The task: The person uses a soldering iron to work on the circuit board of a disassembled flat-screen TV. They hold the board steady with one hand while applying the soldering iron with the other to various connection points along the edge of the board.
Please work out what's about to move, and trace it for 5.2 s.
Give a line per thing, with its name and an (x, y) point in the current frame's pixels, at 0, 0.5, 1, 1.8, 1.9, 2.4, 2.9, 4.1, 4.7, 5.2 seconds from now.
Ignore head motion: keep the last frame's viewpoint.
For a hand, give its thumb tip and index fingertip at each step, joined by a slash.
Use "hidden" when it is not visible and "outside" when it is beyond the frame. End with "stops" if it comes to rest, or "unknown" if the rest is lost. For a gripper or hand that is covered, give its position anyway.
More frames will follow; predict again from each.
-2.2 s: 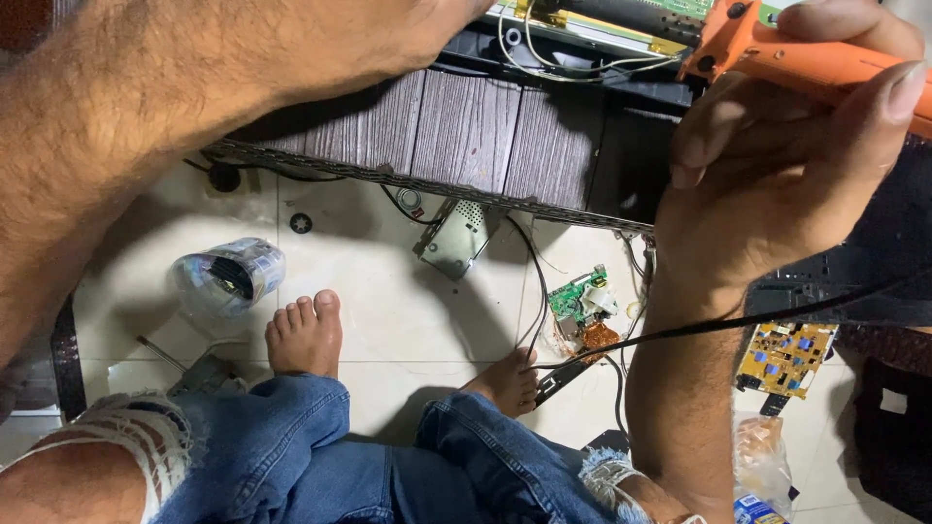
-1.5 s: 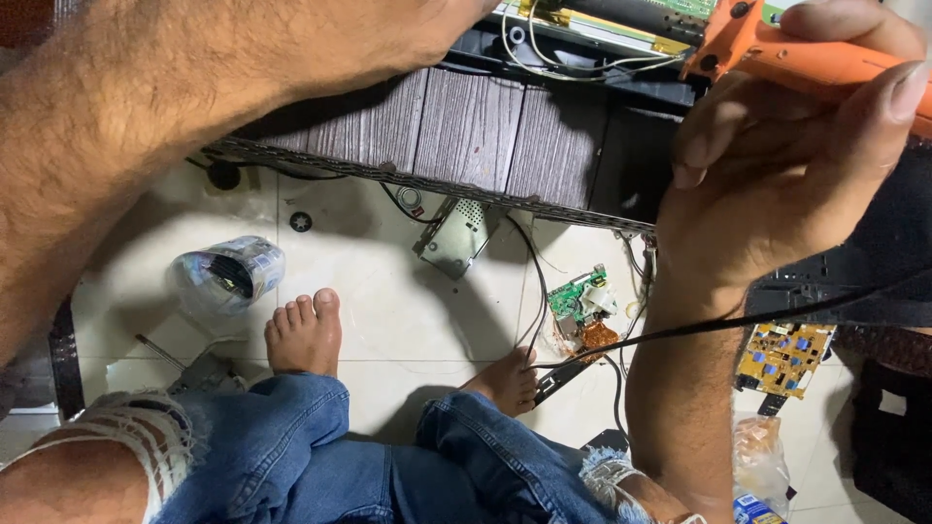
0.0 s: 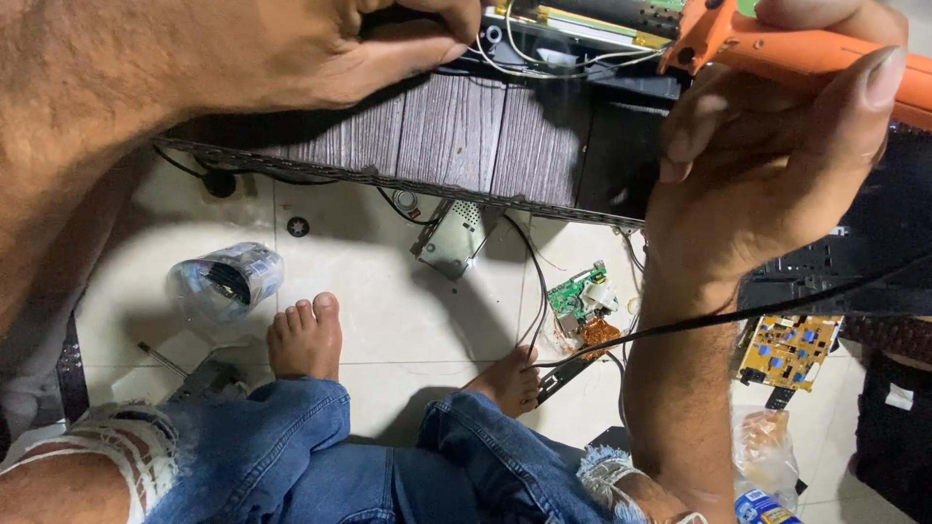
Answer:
orange soldering iron: (734, 41) (734, 43) (734, 44) (753, 40) (755, 41) (753, 44) (754, 45) (737, 51) stops
right hand: (887, 77)/(777, 37) (888, 80)/(780, 41) (890, 78)/(779, 39) (911, 81)/(797, 36) (916, 82)/(798, 40) (913, 91)/(799, 48) (910, 89)/(794, 41) (898, 87)/(782, 42) (902, 90)/(787, 42) (892, 92)/(782, 44)

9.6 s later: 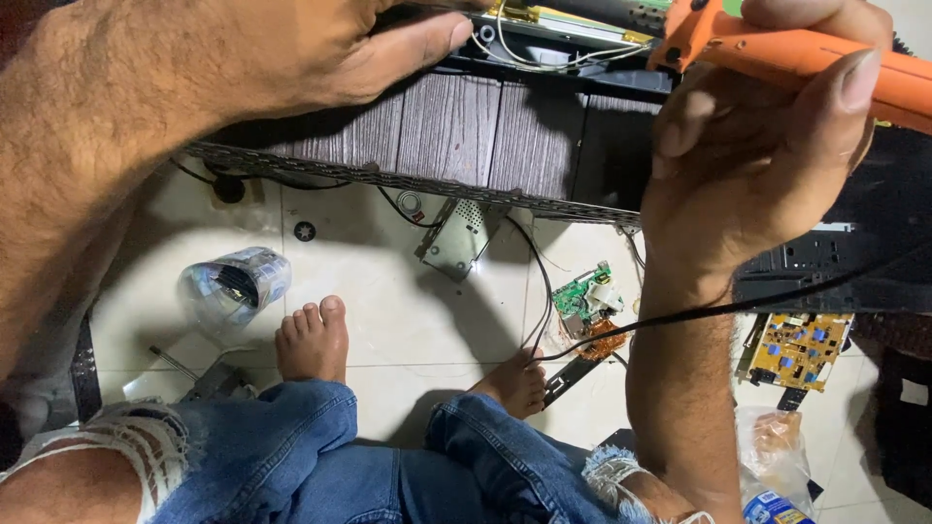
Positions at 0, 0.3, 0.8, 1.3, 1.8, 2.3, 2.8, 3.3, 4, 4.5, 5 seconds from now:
orange soldering iron: (718, 38) (711, 40) (753, 31) (798, 14) (874, 6) outside (850, 83) (837, 108) (824, 55) (662, 256) (681, 217)
left hand: (329, 305)/(324, 309) (329, 300)/(326, 310) (329, 307)/(327, 308) (332, 298)/(334, 302) (474, 43)/outside (486, 45)/outside outside outside (473, 113)/(408, 135) (504, 288)/(435, 312) (543, 330)/(523, 293)
right hand: (863, 74)/(767, 36) (857, 74)/(762, 32) (894, 84)/(784, 34) outside/(833, 1) outside outside/(906, 11) (900, 98)/(802, 61) (832, 131)/(851, 80) (750, 185)/(831, 101) (568, 319)/(680, 296) (622, 266)/(698, 230)

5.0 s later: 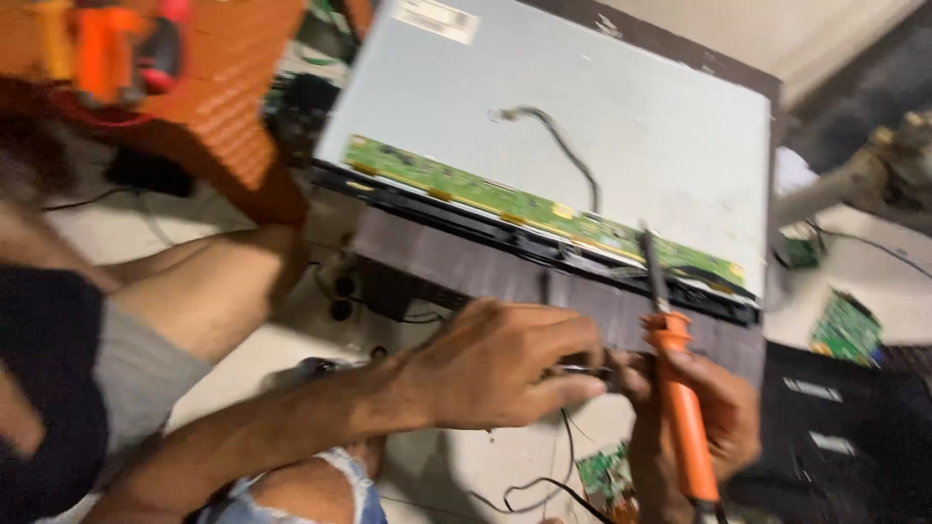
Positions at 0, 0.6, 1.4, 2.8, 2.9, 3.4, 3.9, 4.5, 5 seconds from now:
orange soldering iron: (670, 349) (674, 351) (699, 310) (679, 289) (679, 289) (678, 291) (682, 290) (672, 285) (672, 286)
thin solder wire: (580, 368) (571, 344) (553, 226) stops
left hand: (596, 384)/(583, 368) (574, 345)/(567, 348) (549, 212)/(545, 212) (550, 215)/(545, 214) (549, 215)/(545, 214) (551, 217)/(545, 214) (551, 215)/(546, 212) (554, 220)/(545, 218) (548, 212)/(544, 211)
right hand: (637, 375)/(680, 358) (632, 384)/(677, 357) (738, 341)/(716, 318) (729, 312)/(698, 298) (728, 312)/(697, 297) (728, 312)/(700, 299) (733, 310)/(706, 295) (722, 308)/(693, 292) (721, 308)/(693, 292)

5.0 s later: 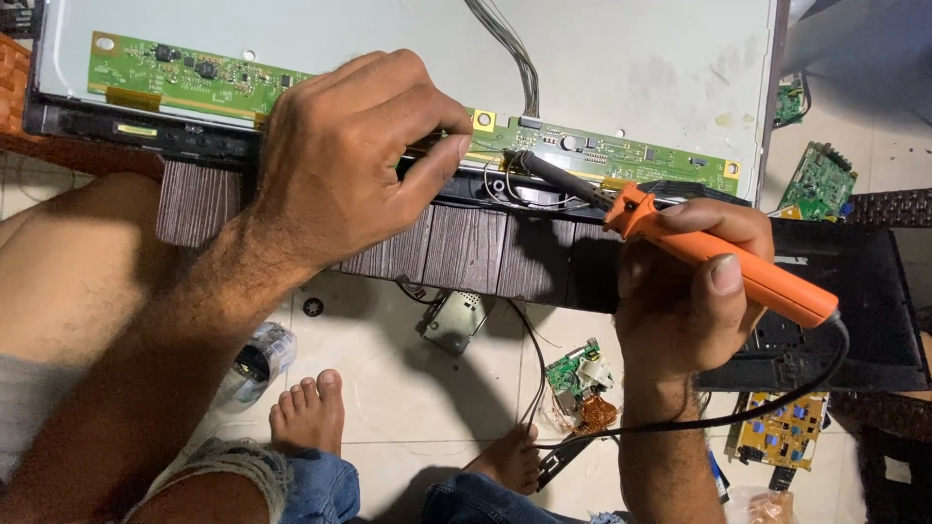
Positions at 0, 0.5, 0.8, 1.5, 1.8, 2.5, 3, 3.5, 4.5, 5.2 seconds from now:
left hand: (464, 127)/(456, 128) (471, 131)/(460, 132) (470, 130)/(459, 131) (479, 135)/(461, 141) (479, 136)/(463, 139) (484, 138)/(465, 142) (481, 138)/(468, 143) (483, 190)/(486, 180) stops

